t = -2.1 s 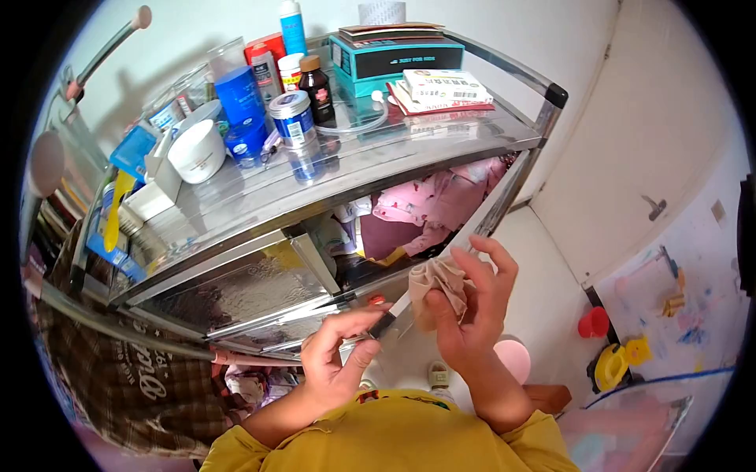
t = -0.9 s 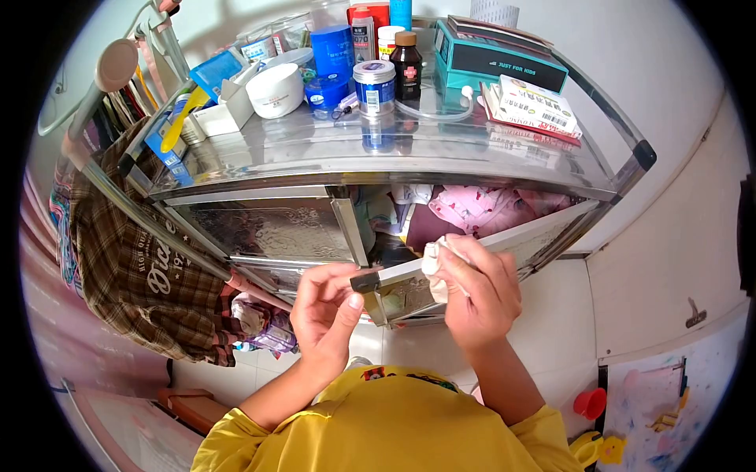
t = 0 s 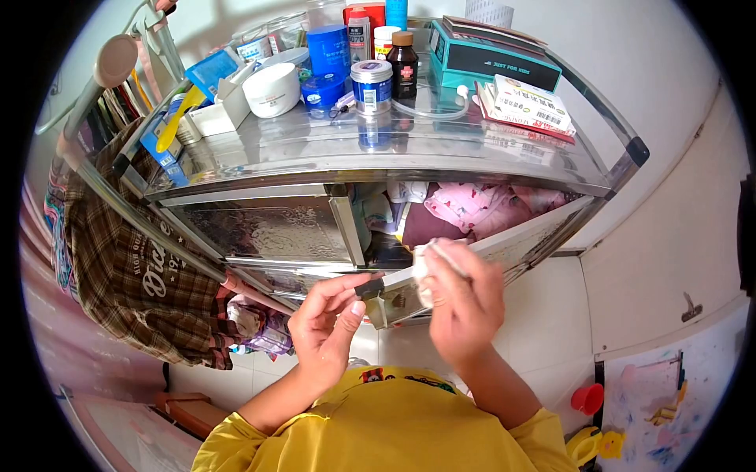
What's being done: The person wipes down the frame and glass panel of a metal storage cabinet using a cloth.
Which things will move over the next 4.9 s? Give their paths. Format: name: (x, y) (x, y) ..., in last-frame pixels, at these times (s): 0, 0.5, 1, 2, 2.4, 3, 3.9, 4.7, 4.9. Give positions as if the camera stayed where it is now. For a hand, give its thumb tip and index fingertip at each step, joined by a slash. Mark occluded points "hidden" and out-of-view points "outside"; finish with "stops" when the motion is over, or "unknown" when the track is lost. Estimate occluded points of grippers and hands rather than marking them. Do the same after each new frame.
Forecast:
crumpled white cloth: (425, 271) (433, 279) (404, 286) (436, 271) (417, 275) (435, 271) (389, 282) (383, 282) (401, 278)
left hand: (361, 306)/(357, 278) (369, 317)/(360, 288) (369, 316)/(363, 287) (397, 303)/(386, 282) (383, 319)/(386, 280) (373, 310)/(378, 275) (380, 312)/(372, 279) (381, 318)/(374, 276) (382, 319)/(375, 279)
right hand: (428, 271)/(431, 251) (437, 277)/(439, 256) (404, 292)/(408, 273) (440, 272)/(442, 252) (418, 285)/(424, 262) (430, 270)/(437, 247) (393, 286)/(393, 263) (391, 285)/(388, 263) (407, 281)/(405, 261)

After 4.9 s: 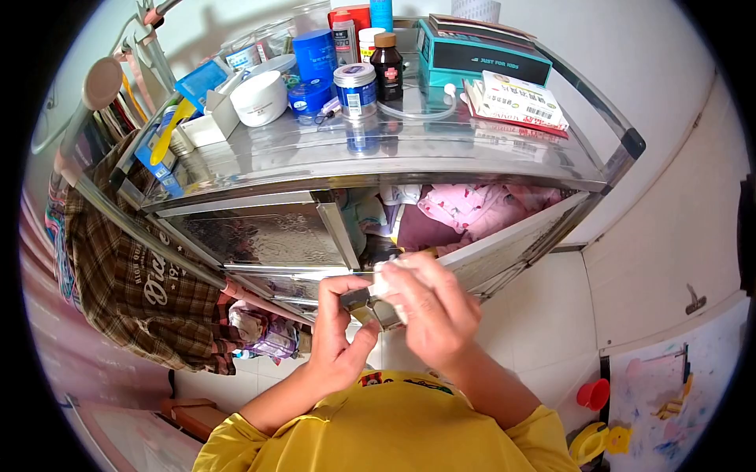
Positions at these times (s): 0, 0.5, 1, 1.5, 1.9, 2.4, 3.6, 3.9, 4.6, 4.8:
crumpled white cloth: (385, 284) (404, 286) (453, 264) (425, 266) (420, 269) (401, 272) (452, 252) (408, 264) (412, 267) (429, 271)
metal-framed glass cabinet door: (472, 268) (489, 268) (485, 266) (481, 263) (475, 261) (480, 261) (480, 258) (481, 256) (478, 259) (486, 260)
left hand: (371, 325)/(362, 285) (380, 311)/(372, 275) (387, 304)/(372, 280) (383, 295)/(370, 277) (379, 307)/(364, 262) (378, 311)/(360, 259) (379, 290)/(370, 265) (377, 290)/(370, 265) (377, 297)/(368, 269) (384, 297)/(377, 274)
right hand: (392, 286)/(388, 267) (405, 281)/(405, 258) (458, 256)/(458, 236) (426, 265)/(427, 245) (422, 266)/(424, 242) (402, 274)/(402, 251) (457, 247)/(455, 224) (417, 261)/(410, 239) (411, 268)/(415, 242) (436, 277)/(433, 245)

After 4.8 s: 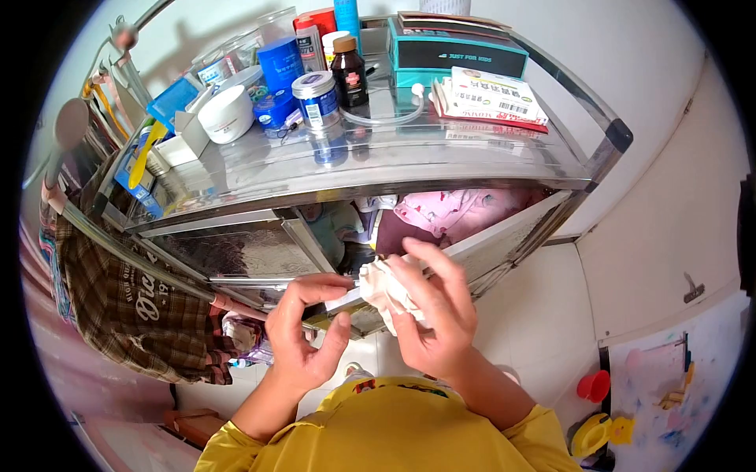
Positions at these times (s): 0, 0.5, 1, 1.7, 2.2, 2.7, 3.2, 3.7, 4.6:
crumpled white cloth: (387, 289) (412, 275) (426, 289) (452, 284) (474, 262) (445, 281) (423, 292) (469, 271) (458, 265)
left hand: (346, 316)/(335, 293) (385, 296)/(383, 261) (390, 299)/(402, 263) (428, 299)/(432, 276) (454, 276)/(465, 234) (420, 298)/(436, 256) (393, 304)/(419, 266) (434, 293)/(477, 247) (435, 277)/(454, 242)
right hand: (399, 293)/(387, 264) (422, 295)/(430, 263) (482, 260)/(472, 232) (491, 258)/(489, 238) (496, 255)/(488, 236) (500, 262)/(493, 235) (505, 257)/(495, 236) (508, 257)/(499, 242) (527, 235)/(517, 210)

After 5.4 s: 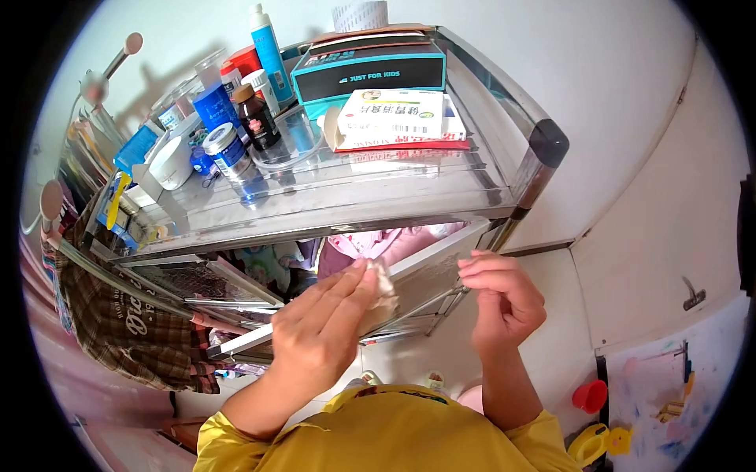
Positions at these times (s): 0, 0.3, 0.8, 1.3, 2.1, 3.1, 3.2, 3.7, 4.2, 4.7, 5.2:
crumpled white cloth: (379, 295) (396, 290) (447, 261) (405, 280) (482, 247) (401, 284) (376, 296) (261, 339) (239, 351) (287, 347) (252, 323)
metal-framed glass cabinet door: (384, 302) (384, 302) (384, 302) (384, 302) (384, 302) (384, 302) (384, 302) (384, 302) (384, 302) (367, 303) (363, 294)
left hand: (371, 301)/(369, 272) (373, 297)/(386, 268) (438, 271)/(441, 242) (378, 294)/(399, 267) (452, 251)/(472, 226) (370, 298)/(391, 275) (349, 310)/(367, 289) (249, 351)/(248, 337) (212, 368)/(201, 342) (220, 344)/(239, 334) (220, 312)/(241, 315)
right hand: (484, 274)/(469, 281) (491, 273)/(481, 282) (492, 279)/(485, 287) (509, 269)/(506, 277) (512, 275)/(508, 286) (451, 298)/(446, 310) (427, 306)/(422, 319) (325, 339)/(318, 351) (259, 358)/(250, 340) (293, 361)/(292, 365) (256, 325)/(240, 315)

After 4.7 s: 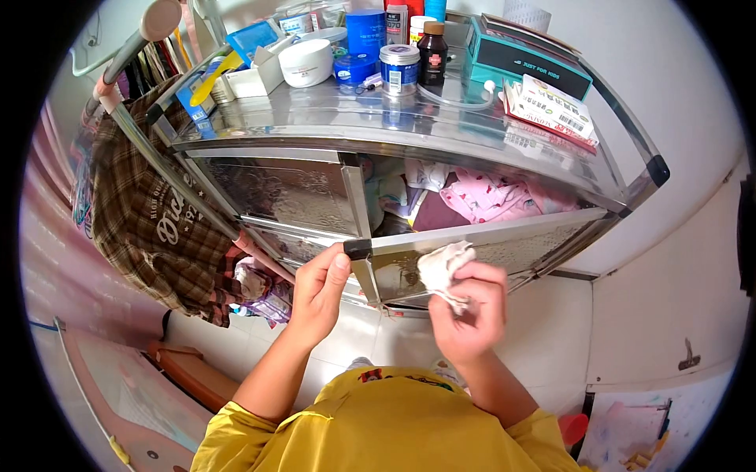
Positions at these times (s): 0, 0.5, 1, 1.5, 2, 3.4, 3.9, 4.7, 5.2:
crumpled white cloth: (444, 271) (402, 240) (400, 254) (403, 254) (362, 244) (339, 246) (338, 271) (341, 281) (339, 279)
metal-framed glass cabinet door: (475, 258) (476, 249) (477, 241) (466, 238) (463, 236) (445, 227) stops
left hand: (348, 257)/(365, 252) (345, 223)/(361, 235) (359, 226)/(373, 218) (347, 209)/(362, 213) (351, 217)/(365, 217) (322, 223)/(324, 203) (324, 284)/(336, 248) (317, 280)/(329, 270) (323, 260)/(338, 249)
right hand: (439, 289)/(454, 289) (394, 245)/(401, 226) (403, 271)/(422, 262) (390, 258)/(410, 239) (355, 239)/(367, 232) (353, 271)/(381, 265) (344, 281)/(378, 248) (354, 284)/(383, 258) (318, 286)/(339, 264)

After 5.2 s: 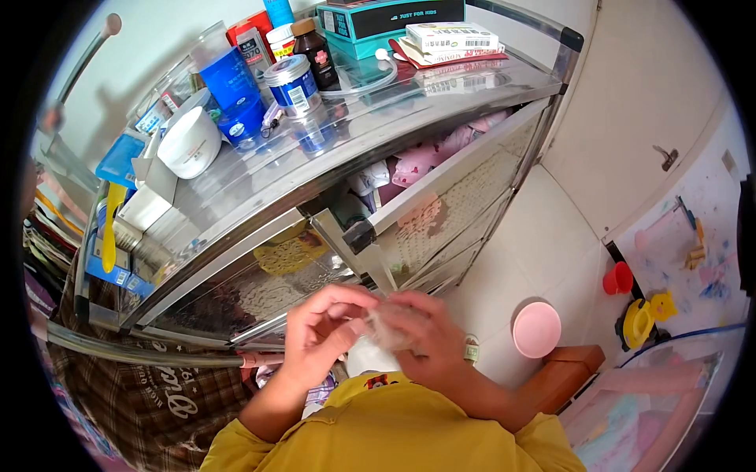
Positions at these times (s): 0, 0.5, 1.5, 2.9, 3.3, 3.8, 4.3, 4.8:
crumpled white cloth: (392, 327) (400, 285) (402, 298) (404, 302) (396, 290) (402, 296) (403, 305) (403, 309)
metal-framed glass cabinet door: (446, 206) (454, 217) (470, 216) (458, 213) (453, 207) stops
left hand: (362, 323)/(369, 302) (364, 307)/(371, 259) (369, 316)/(377, 275) (375, 320)/(391, 284) (377, 318)/(390, 276) (383, 327)/(398, 292) (379, 325)/(396, 293) (393, 298)/(394, 301)
right hand: (374, 349)/(382, 314) (392, 289)/(412, 274) (403, 302)/(411, 288) (401, 302)/(411, 290) (394, 289)/(403, 277) (403, 298)/(412, 286) (404, 309)/(407, 297) (406, 309)/(410, 301)

